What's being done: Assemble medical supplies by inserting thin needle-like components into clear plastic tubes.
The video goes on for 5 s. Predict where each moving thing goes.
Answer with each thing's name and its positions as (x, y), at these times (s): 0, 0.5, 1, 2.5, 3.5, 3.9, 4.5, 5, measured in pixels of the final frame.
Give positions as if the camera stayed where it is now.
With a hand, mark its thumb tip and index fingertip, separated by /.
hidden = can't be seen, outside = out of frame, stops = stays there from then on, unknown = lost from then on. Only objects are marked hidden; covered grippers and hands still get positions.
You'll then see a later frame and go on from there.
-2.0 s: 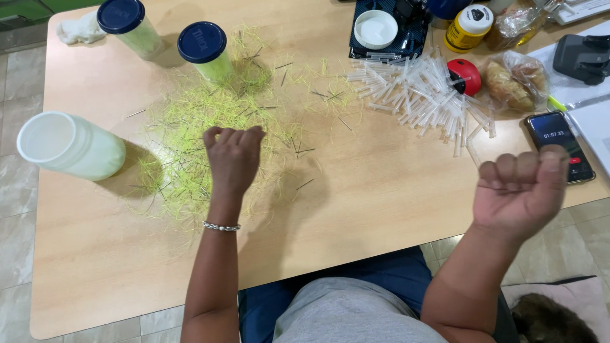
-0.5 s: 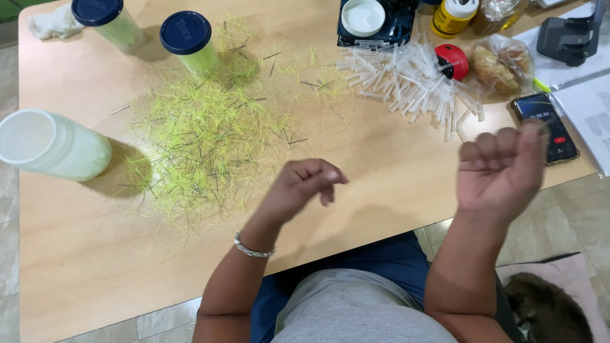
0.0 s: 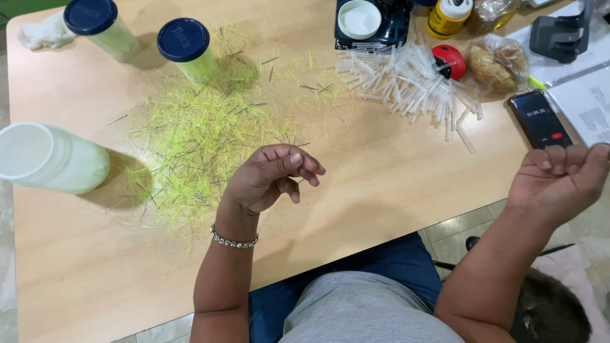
needle with yellow-green thread: (302, 162) (285, 149) (332, 171) (337, 167) (331, 164) (334, 171) (335, 174) (345, 162)
left hand: (300, 161)/(311, 170) (282, 144)/(299, 153) (331, 168)/(339, 168) (331, 168)/(336, 165) (327, 168)/(329, 166) (324, 169)/(331, 167) (332, 168)/(328, 171) (296, 153)/(297, 159)
right hand: (599, 146)/(580, 173) (494, 143)/(505, 135) (327, 172)/(324, 149) (341, 167)/(341, 162) (338, 165)/(335, 166) (348, 163)/(344, 173) (345, 168)/(344, 176) (359, 161)/(361, 168)

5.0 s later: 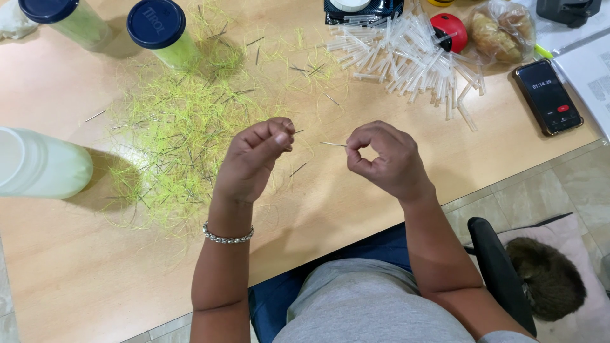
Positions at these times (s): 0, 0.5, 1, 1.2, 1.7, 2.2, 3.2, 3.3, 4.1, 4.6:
needle with yellow-green thread: (335, 145) (402, 120) (398, 115) (326, 147) (326, 164) (320, 154) (314, 143) (310, 140) (330, 171) (327, 164)
left hand: (282, 138)/(284, 145) (55, 171)/(89, 158) (102, 174)/(98, 180) (298, 163)/(292, 143) (323, 168)/(328, 166) (318, 150)/(319, 132) (312, 139)/(308, 115) (309, 136)/(304, 112) (329, 175)/(338, 158) (326, 177)/(334, 142)
right hand: (350, 143)/(352, 151) (409, 111)/(412, 112) (401, 107)/(402, 107) (342, 142)/(344, 144) (333, 156)/(332, 151) (332, 155)/(322, 151) (339, 164)/(328, 169) (334, 172)/(327, 177) (359, 129)/(348, 135) (335, 151)/(330, 149)

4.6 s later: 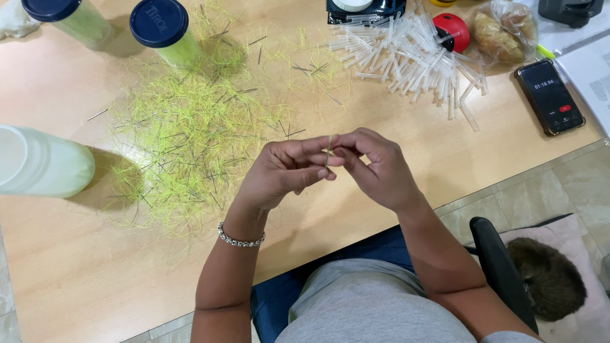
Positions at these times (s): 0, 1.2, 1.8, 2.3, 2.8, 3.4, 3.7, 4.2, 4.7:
needle with yellow-green thread: (327, 162) (318, 141) (332, 161) (335, 156) (333, 163) (335, 174) (334, 174) (330, 156) (327, 149)
left hand: (326, 175)/(333, 140) (319, 150)/(324, 122) (337, 170)/(346, 146) (335, 171)/(343, 140) (334, 173)/(342, 145) (335, 189)/(348, 167) (336, 190)/(346, 160) (332, 164)/(333, 134) (326, 153)/(336, 139)
right hand: (334, 149)/(330, 147) (474, 124)/(499, 50) (333, 154)/(340, 146) (335, 152)/(344, 145) (403, 105)/(411, 101) (347, 161)/(343, 158) (339, 159)/(336, 156) (341, 159)/(334, 160) (403, 150)/(393, 153)

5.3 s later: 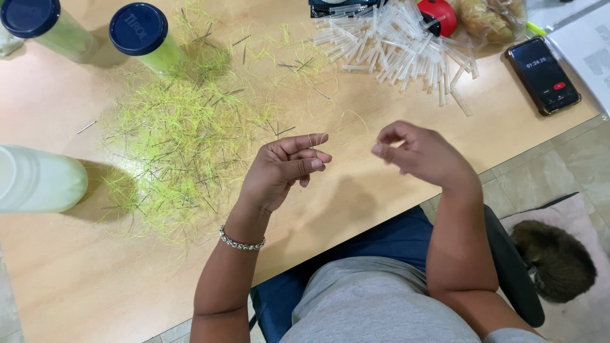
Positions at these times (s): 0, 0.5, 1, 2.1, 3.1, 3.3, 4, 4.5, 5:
needle with yellow-green thread: (316, 155) (321, 158) (331, 173) (319, 150) (316, 158) (317, 159) (323, 165) (316, 161) (321, 167)
left hand: (321, 165)/(323, 138) (326, 167)/(327, 142) (334, 185)/(340, 162) (316, 154)/(327, 137) (320, 168)/(323, 140) (323, 167)/(329, 140) (325, 173)/(327, 143) (319, 167)/(321, 140) (321, 178)/(330, 157)
right hand: (375, 148)/(380, 140) (355, 163)/(340, 137) (342, 149)/(338, 147) (356, 167)/(353, 170) (335, 158)/(344, 144) (319, 156)/(323, 153) (322, 157)/(328, 149) (332, 160)/(337, 151) (337, 151)/(321, 145)

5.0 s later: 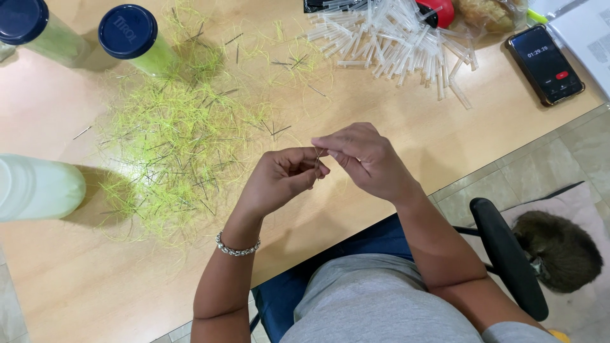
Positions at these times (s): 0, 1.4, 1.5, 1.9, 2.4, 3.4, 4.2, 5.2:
needle with yellow-green thread: (316, 164) (303, 173) (302, 175) (291, 166) (287, 157) (325, 167) (325, 157) (314, 148)
left hand: (317, 174)/(326, 153) (310, 168)/(321, 159) (309, 169)/(320, 160) (293, 162)/(297, 141) (296, 146)/(304, 130) (327, 170)/(333, 154) (329, 171)/(330, 137) (319, 155)/(320, 130)
right hand: (331, 147)/(314, 141) (385, 105)/(380, 105) (383, 106)/(378, 106) (339, 141)/(336, 138) (326, 176)/(315, 180) (347, 151)/(325, 146) (334, 165)/(330, 164) (575, 154)/(574, 136)

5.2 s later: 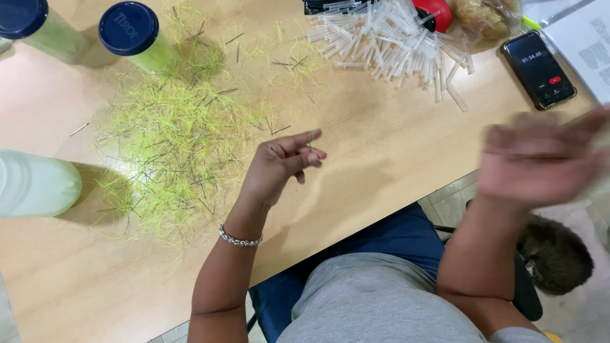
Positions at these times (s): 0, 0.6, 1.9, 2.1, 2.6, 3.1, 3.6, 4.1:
needle with yellow-green thread: (311, 150) (332, 165) (235, 139) (249, 142) (282, 157) (271, 159) (268, 144) (257, 143)
left hand: (316, 156)/(317, 132) (334, 178)/(339, 154) (242, 145)/(236, 129) (257, 147)/(252, 133) (289, 166)/(288, 146) (280, 169)/(269, 140) (263, 152)/(271, 138) (265, 150)/(258, 133)
right hand: (564, 157)/(563, 140) (351, 164)/(345, 145) (412, 80)/(405, 93) (411, 64)/(415, 62) (285, 141)/(278, 142) (281, 145)/(275, 145) (286, 151)/(284, 157) (364, 84)/(358, 87)

